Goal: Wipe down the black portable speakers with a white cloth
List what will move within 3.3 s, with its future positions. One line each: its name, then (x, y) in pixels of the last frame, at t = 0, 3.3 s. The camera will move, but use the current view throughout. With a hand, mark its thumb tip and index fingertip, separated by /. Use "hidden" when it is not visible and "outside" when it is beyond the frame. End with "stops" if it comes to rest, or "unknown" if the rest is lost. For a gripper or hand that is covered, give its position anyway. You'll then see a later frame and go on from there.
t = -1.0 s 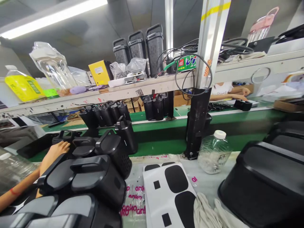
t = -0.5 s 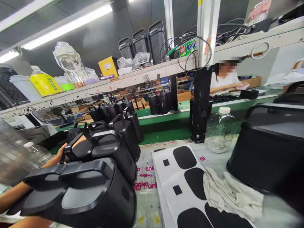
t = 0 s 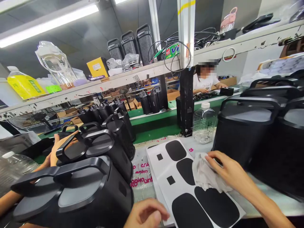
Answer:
white cloth: (209, 174) (181, 145)
clear plastic bottle with white cap: (204, 125) (164, 130)
left hand: (163, 210)/(167, 213) (183, 214)/(188, 196)
right hand: (205, 157)/(205, 161) (177, 126)/(172, 127)

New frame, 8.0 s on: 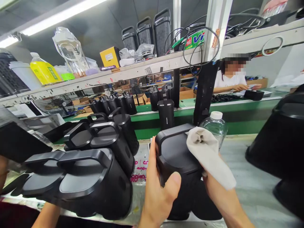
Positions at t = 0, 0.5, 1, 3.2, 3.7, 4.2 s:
white cloth: (209, 154) (206, 161) (206, 162) (192, 175) (249, 174) (253, 174)
black portable speaker with handle: (180, 168) (176, 170) (176, 171) (196, 188) (195, 190) (189, 174)
left hand: (176, 168)/(157, 138) (172, 170)/(154, 138) (171, 173)/(154, 139) (143, 170)/(148, 176) (138, 170)/(145, 177) (152, 181)/(146, 170)
right hand: (193, 153)/(190, 135) (193, 157)/(192, 135) (195, 157)/(192, 136) (187, 193)/(175, 167) (241, 170)/(240, 180) (245, 170)/(235, 165)

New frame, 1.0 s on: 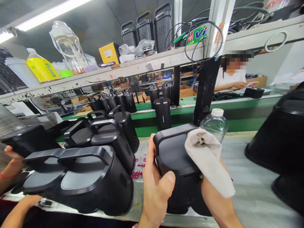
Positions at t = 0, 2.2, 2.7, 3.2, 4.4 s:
white cloth: (208, 158) (193, 172) (249, 171) (254, 170) hidden
black portable speaker with handle: (178, 168) (197, 185) (195, 186) (190, 171) (205, 194)
left hand: (174, 169)/(156, 136) (144, 167)/(148, 173) (139, 167)/(146, 175) (153, 178)/(147, 167) (148, 169)/(144, 185)
right hand: (197, 154)/(194, 133) (188, 190)/(176, 164) (242, 167)/(240, 177) (245, 167)/(235, 162) unknown

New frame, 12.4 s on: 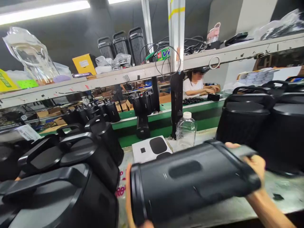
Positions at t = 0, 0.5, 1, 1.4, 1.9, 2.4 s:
white cloth: hidden hidden hidden (212, 193) (228, 169) (150, 189)
black portable speaker with handle: hidden (192, 195) (197, 182) (169, 179) (165, 180) (169, 180)

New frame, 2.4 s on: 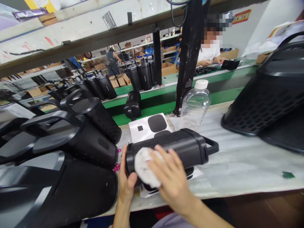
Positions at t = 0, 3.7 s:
white cloth: (147, 167) (186, 130)
left hand: (134, 172)/(126, 147) (149, 174)/(125, 148)
right hand: (161, 169)/(148, 159) (177, 145)/(172, 134)

